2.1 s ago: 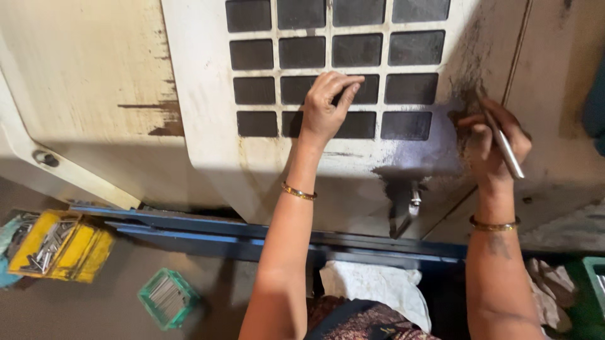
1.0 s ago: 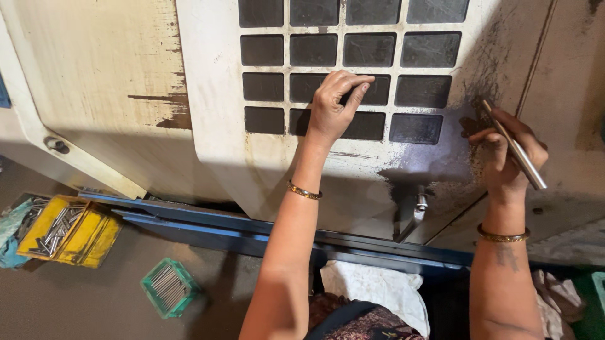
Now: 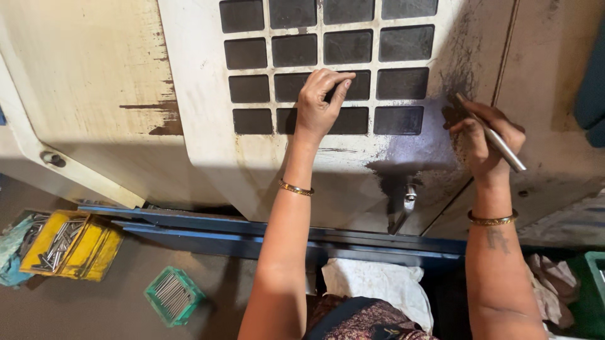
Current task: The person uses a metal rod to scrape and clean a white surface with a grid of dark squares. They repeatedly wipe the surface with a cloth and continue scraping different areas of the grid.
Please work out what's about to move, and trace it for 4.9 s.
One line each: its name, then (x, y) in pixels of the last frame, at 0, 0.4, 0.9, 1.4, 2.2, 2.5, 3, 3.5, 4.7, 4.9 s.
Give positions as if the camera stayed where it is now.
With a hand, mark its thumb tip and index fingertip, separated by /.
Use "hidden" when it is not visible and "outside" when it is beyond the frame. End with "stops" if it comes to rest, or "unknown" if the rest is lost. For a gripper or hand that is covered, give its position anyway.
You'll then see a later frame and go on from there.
steel rod: (491, 132) (483, 129) (479, 125) (419, 139) (405, 152) (409, 151) (410, 151) (420, 137) (429, 133) (473, 125)
left hand: (349, 82)/(350, 76) (356, 90)/(363, 75) (375, 100)/(377, 76) (378, 121)/(393, 104) (375, 123)/(389, 110) (374, 124)/(389, 110) (378, 126)/(390, 110) (378, 123)/(388, 108) (379, 111)/(386, 89) (380, 111)/(387, 92)
right hand: (467, 118)/(468, 105) (464, 116)/(463, 105) (459, 112)/(442, 104) (393, 133)/(388, 119) (382, 143)/(380, 129) (383, 144)/(382, 131) (385, 144)/(383, 132) (400, 139)/(405, 123) (404, 131)/(411, 106) (450, 115)/(461, 95)

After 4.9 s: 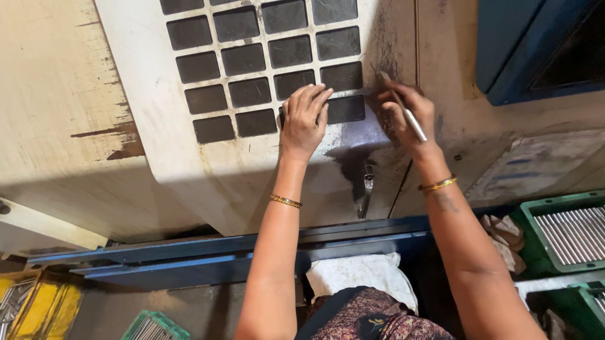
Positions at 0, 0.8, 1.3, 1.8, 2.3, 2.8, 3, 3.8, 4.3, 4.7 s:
steel rod: (404, 108) (416, 116) (414, 121) (420, 126) (426, 127) (433, 114) (381, 117) (350, 115) (351, 115) (356, 122)
left hand: (326, 108)/(329, 90) (324, 108)/(328, 94) (322, 110)/(325, 94) (322, 112)/(325, 97) (326, 112)/(329, 96) (339, 117)/(336, 96) (337, 127)/(339, 97) (319, 113)/(327, 91) (318, 116)/(326, 99) (324, 120)/(328, 104)
right hand: (384, 102)/(389, 84) (395, 109)/(403, 93) (393, 113)/(400, 101) (402, 118)/(403, 108) (406, 115)/(410, 110) (422, 105)/(412, 104) (367, 109)/(358, 112) (380, 118)/(366, 113) (357, 122)/(352, 107) (351, 117)/(338, 111)

